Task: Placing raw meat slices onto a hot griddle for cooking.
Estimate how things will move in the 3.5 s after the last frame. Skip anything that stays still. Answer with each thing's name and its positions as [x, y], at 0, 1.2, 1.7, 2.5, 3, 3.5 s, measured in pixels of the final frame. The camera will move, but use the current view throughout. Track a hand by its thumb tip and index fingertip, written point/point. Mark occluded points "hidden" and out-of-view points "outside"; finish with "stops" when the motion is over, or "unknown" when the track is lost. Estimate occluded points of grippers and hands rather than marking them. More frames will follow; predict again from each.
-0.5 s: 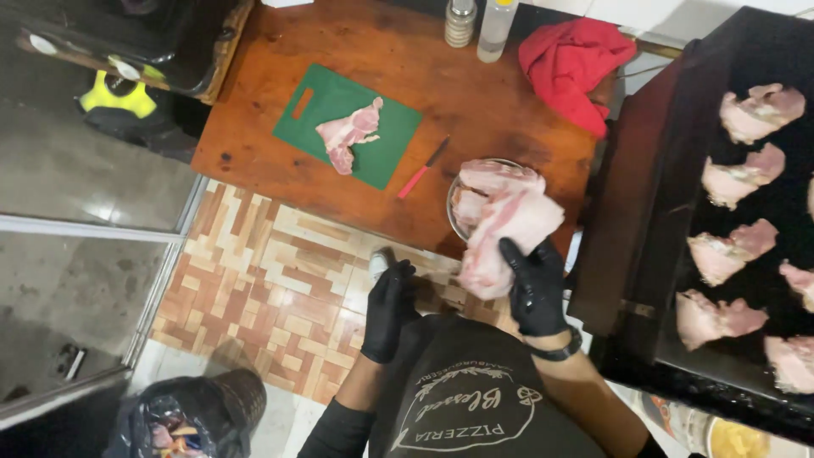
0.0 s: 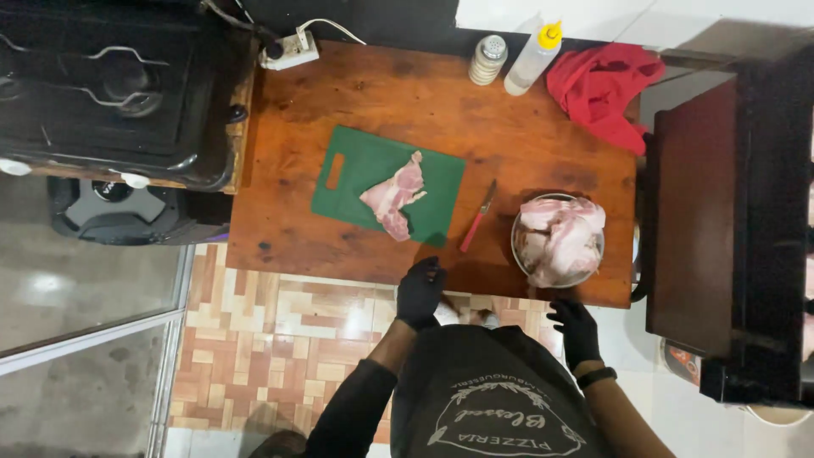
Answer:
green cutting board: [388, 186] [431, 192] [437, 238] [351, 442] outside outside
red-handled knife: [478, 218] hidden [366, 265] outside outside outside
V-shaped raw pork chop: [394, 196] [432, 203] [451, 243] [360, 438] outside outside
left hand: [447, 273]/[440, 261] [372, 191]/[362, 196] [379, 256]/[378, 264] outside outside outside
right hand: [564, 309]/[558, 302] [483, 197]/[480, 200] unknown

